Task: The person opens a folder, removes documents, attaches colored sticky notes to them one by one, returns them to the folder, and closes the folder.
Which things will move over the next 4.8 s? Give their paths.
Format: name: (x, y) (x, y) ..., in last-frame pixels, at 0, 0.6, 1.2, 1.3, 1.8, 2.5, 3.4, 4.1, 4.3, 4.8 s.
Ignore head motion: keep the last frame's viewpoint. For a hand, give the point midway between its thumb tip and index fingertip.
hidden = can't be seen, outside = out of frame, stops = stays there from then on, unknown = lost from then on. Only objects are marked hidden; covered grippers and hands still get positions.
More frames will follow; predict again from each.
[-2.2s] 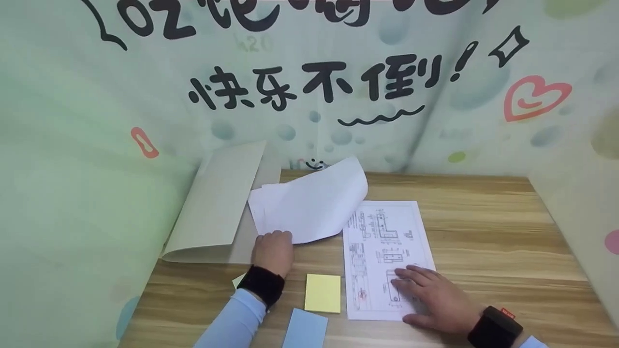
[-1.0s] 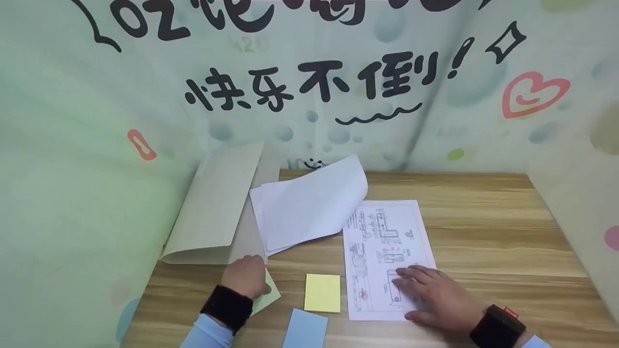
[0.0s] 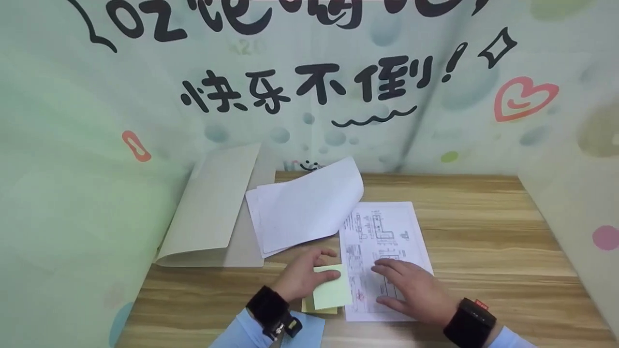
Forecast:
green sticky note pad: (332, 286) (354, 282) (353, 273) (353, 273) (350, 275) (354, 282) (341, 279) (325, 272) (317, 266) (292, 272)
green sticky note: hidden hidden hidden hidden (353, 267) (354, 262) (356, 249) (360, 230) (362, 235) (360, 237)
left hand: (337, 258) (350, 260) (344, 259) (344, 259) (345, 260) (345, 266) (331, 268) (315, 259) (309, 254) (285, 253)
right hand: (373, 281) (350, 283) (346, 277) (346, 277) (352, 269) (359, 256) (362, 235) (368, 223) (365, 235) (354, 229)

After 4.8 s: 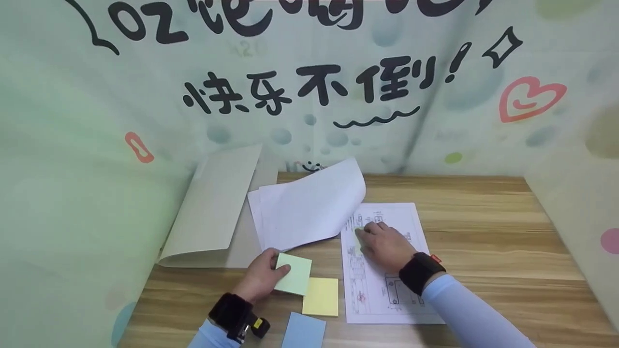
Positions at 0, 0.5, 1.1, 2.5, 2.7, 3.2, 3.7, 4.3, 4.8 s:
green sticky note pad: (293, 275) (279, 290) (267, 288) stops
yellow sticky note pad: (321, 297) (321, 297) (321, 296) (322, 279) (324, 280) (333, 275) (333, 277) (337, 280) (336, 287)
left hand: (286, 255) (271, 269) (312, 279) (316, 257) (321, 255) (327, 255) (326, 254) (327, 264) (330, 266)
right hand: (356, 231) (355, 230) (362, 229) (347, 248) (331, 280) (336, 277) (339, 271) (341, 268) (341, 264)

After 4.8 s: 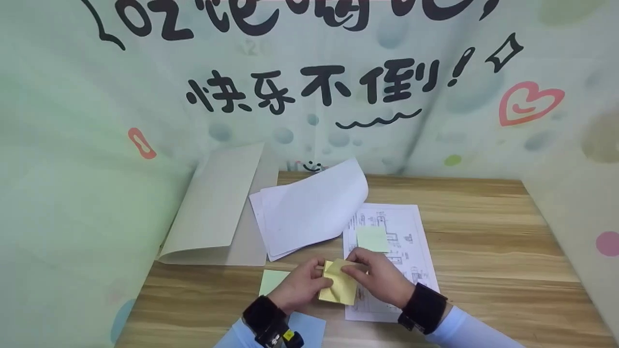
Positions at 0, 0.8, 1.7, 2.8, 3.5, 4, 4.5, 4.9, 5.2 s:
yellow sticky note pad: (338, 285) (340, 291) (321, 291) (315, 283) stops
yellow sticky note: (340, 270) (348, 265) (384, 246) (393, 244) (399, 248) (406, 248) stops
left hand: (331, 265) (328, 272) (310, 273) (355, 291) (353, 295) (353, 295) (354, 293) (354, 293) (353, 301)
right hand: (342, 263) (350, 255) (388, 237) (391, 241) (399, 233) (417, 235) (416, 243) (410, 298) (413, 300)

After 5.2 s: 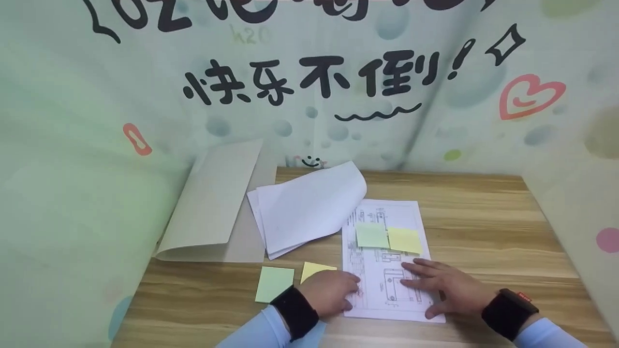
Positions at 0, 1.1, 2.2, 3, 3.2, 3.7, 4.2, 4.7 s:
blue sticky note pad: (313, 334) (313, 334) (313, 334) (313, 334) (313, 334) (313, 334) (313, 334) (300, 310)
white technical drawing sheet: (389, 259) (388, 257) (386, 248) (324, 191) (308, 192) (302, 204) stops
left hand: (351, 294) (351, 292) (351, 268) (284, 210) (274, 213) (270, 225) (293, 254) (296, 306)
right hand: (412, 293) (406, 275) (411, 251) (404, 284) stops

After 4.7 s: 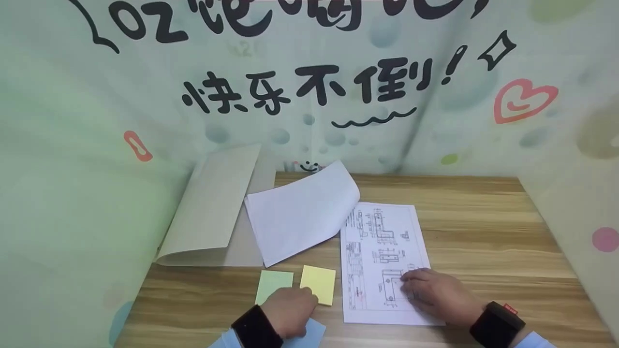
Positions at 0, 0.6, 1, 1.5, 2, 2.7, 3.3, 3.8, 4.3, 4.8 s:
blue sticky note pad: (310, 333) (314, 334) (327, 312) (351, 295) (355, 282) (355, 281) (353, 283) (353, 287) (353, 290) (348, 290)
blue sticky note: hidden hidden hidden hidden hidden hidden (354, 275) (354, 271) (363, 265) (376, 250)
left hand: (300, 314) (304, 318) (327, 291) (346, 271) (346, 257) (344, 257) (345, 259) (348, 265) (344, 267) (339, 272)
right hand: (405, 287) (406, 288) (404, 287) (361, 292) (354, 286) (355, 286) (358, 280) (361, 266) (367, 258) (382, 242)

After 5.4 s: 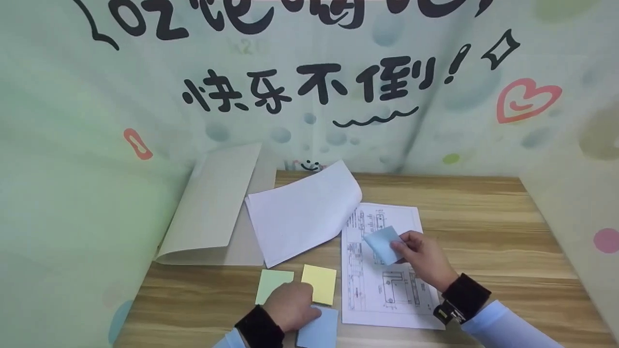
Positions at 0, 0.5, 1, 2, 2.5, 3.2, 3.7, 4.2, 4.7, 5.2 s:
blue sticky note: (384, 245) (390, 240) (377, 231) (368, 240) (372, 243) (378, 243) stops
left hand: (311, 306) (323, 284) (348, 275) (348, 275) (347, 277) (347, 278) (347, 278) (314, 238) (258, 214) (256, 211)
right hand: (391, 239) (395, 235) (385, 227) (361, 232) (373, 231) (393, 233) (404, 239) stops

